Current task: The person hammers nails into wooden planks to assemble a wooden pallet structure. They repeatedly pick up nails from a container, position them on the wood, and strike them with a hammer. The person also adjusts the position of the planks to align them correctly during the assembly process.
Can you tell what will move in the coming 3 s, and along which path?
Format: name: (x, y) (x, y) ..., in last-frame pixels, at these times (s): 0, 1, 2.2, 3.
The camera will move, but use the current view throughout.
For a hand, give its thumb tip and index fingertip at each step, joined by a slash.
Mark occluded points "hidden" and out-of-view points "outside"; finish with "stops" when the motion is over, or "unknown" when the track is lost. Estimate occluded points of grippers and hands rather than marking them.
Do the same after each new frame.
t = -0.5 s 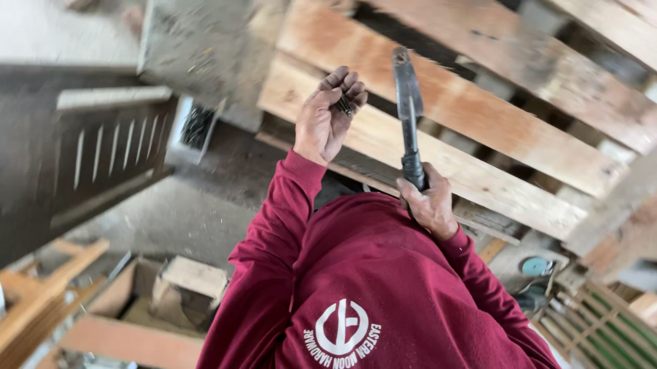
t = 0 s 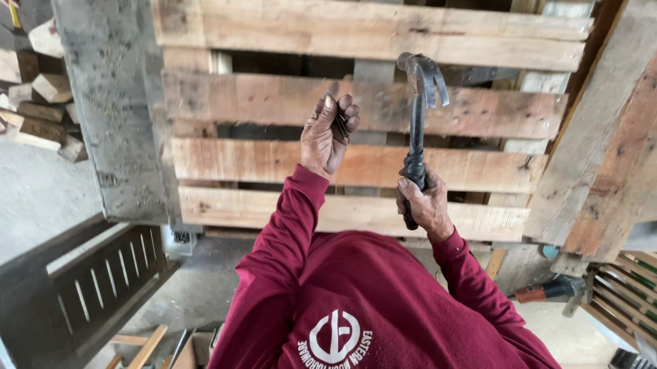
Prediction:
claw hammer with black grip: (417, 135) (429, 105) (604, 132) (529, 91)
bunch of dark nails: (340, 121) hidden (338, 8) hidden
left hand: (327, 101)/(335, 90) (373, 21)/(378, 25) outside outside
right hand: (401, 179)/(402, 173) (419, 141)/(416, 143) (516, 151)/(509, 122) (512, 131)/(501, 121)

